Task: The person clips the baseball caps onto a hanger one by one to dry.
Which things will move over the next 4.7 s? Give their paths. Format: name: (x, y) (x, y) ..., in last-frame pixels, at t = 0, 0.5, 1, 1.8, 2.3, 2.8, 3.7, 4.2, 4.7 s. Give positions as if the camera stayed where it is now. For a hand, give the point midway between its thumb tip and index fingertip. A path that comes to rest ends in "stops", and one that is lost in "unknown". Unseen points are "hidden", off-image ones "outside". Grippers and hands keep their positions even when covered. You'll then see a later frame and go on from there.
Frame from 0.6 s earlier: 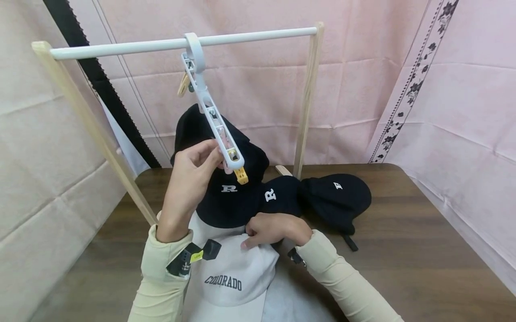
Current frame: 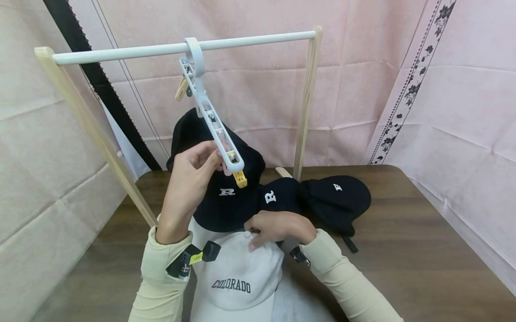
white Colorado baseball cap: (237, 278) (242, 276) (250, 267) (254, 243) (260, 235) (260, 225) (257, 213) stops
right hand: (249, 245) (247, 234) (247, 225) (248, 205) (251, 199) (254, 186) (247, 173) (247, 173) (241, 175)

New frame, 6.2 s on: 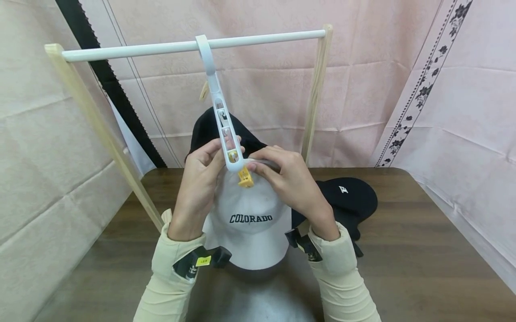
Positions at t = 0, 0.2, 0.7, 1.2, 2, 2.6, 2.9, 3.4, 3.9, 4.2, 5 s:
light blue clip hanger: (220, 106) (220, 107) (216, 106) (215, 104) (220, 105) (226, 103) stops
white Colorado baseball cap: (250, 216) (250, 217) (242, 221) (240, 217) (262, 212) (268, 202) (275, 198) (270, 188) (281, 173) (278, 163) (274, 141)
black Colorado baseball cap: (203, 128) (203, 128) (203, 128) (203, 128) (205, 155) (201, 155) (206, 159) (211, 169) (227, 180) (233, 183) (232, 180)
left hand: (234, 143) (234, 144) (236, 146) (234, 146) (198, 136) (185, 137) (192, 146) (200, 155) (213, 161) (219, 162) (232, 160)
right hand: (246, 166) (248, 166) (253, 156) (247, 173) (280, 146) (305, 135) (311, 130) (303, 129) (284, 149) (279, 146) (260, 148)

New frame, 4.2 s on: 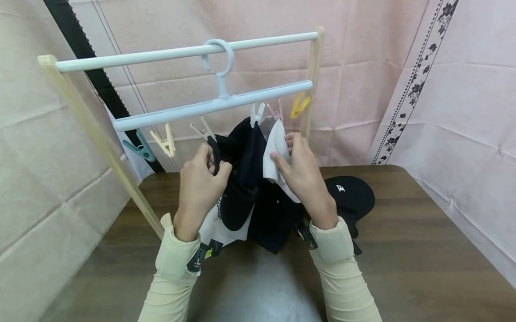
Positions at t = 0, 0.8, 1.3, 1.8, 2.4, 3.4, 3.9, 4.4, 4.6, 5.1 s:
light blue clip hanger: (225, 103) (224, 103) (224, 101) (223, 102) (221, 104) (216, 103) (201, 104) stops
white Colorado baseball cap: (276, 161) (271, 139) (271, 136) (267, 133) (252, 142) stops
white Colorado baseball cap: (223, 227) (223, 227) (223, 227) (223, 227) (223, 227) (223, 227) (220, 234) (211, 239) (213, 241) (229, 243)
black Colorado baseball cap: (231, 182) (231, 179) (232, 177) (219, 199) stops
navy baseball cap with R: (252, 158) (254, 152) (250, 143) (237, 146) stops
left hand: (216, 164) (230, 161) (219, 155) (199, 138) (200, 134) (193, 133) (179, 131) (181, 132) (186, 133) (191, 136)
right hand: (276, 146) (257, 149) (251, 173) (256, 169) (251, 168) (254, 179) (255, 190) (257, 203) (255, 196) (263, 192)

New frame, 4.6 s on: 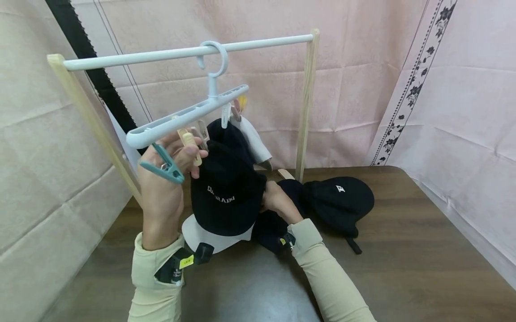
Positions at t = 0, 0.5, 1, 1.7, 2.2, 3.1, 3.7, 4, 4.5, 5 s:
white Colorado baseball cap: (218, 240) (235, 241) (247, 242) (265, 230) (265, 230) (245, 246) (257, 234) (269, 228) (278, 219) (284, 215)
left hand: (190, 133) (195, 136) (194, 135) (193, 135) (195, 135) (190, 133) (191, 133) (197, 136) (197, 135) (203, 137)
right hand: (255, 197) (264, 193) (268, 198) (281, 183) (274, 174) (262, 196) (275, 187) (277, 181) (281, 171) (288, 160)

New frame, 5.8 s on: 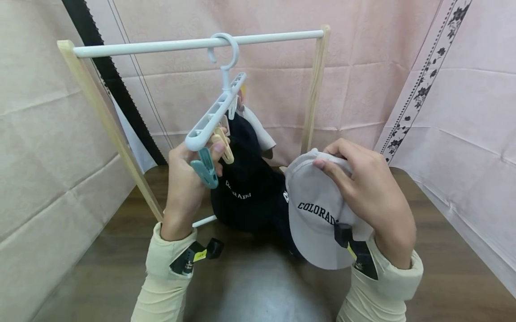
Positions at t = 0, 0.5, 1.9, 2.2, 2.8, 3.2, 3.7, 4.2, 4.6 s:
white Colorado baseball cap: (321, 209) (320, 217) (259, 227) (260, 220) (257, 220) (254, 217) (253, 215) stops
left hand: (221, 134) (226, 135) (229, 136) (230, 135) (228, 134) (232, 139) stops
right hand: (316, 163) (314, 177) (252, 182) (251, 170) (245, 169) (244, 163) (243, 160) stops

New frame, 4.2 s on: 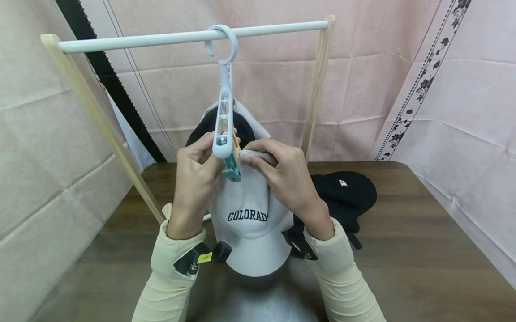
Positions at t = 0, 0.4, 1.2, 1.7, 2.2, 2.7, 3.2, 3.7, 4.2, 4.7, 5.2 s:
light blue clip hanger: (225, 102) (227, 102) (224, 100) (223, 97) (219, 98) (219, 97) (219, 95) (226, 92) (230, 91) (233, 91) (235, 90)
white Colorado baseball cap: (252, 121) (252, 121) (252, 121) (271, 127) (272, 131) (276, 132) (277, 140) (281, 146) (284, 153) (287, 156) (283, 166)
white Colorado baseball cap: (252, 214) (251, 212) (241, 208) (233, 209) (223, 210) (214, 208) (200, 194) (198, 186) (187, 155) (186, 139) (186, 139)
black Colorado baseball cap: (231, 174) (231, 174) (231, 174) (231, 174) (231, 174) (231, 174) (231, 174) (231, 174) (231, 174) (217, 164) (217, 147)
navy baseball cap with R: (242, 128) (242, 128) (242, 128) (242, 128) (242, 128) (242, 128) (242, 128) (242, 128) (242, 128) (242, 128) (249, 160)
left hand: (233, 136) (233, 135) (223, 135) (199, 132) (189, 128) (182, 125) (168, 121) (178, 129) (180, 129) (222, 139) (232, 150)
right hand: (242, 157) (244, 155) (261, 149) (274, 145) (280, 144) (281, 147) (280, 159) (276, 168) (274, 178) (275, 177) (269, 177)

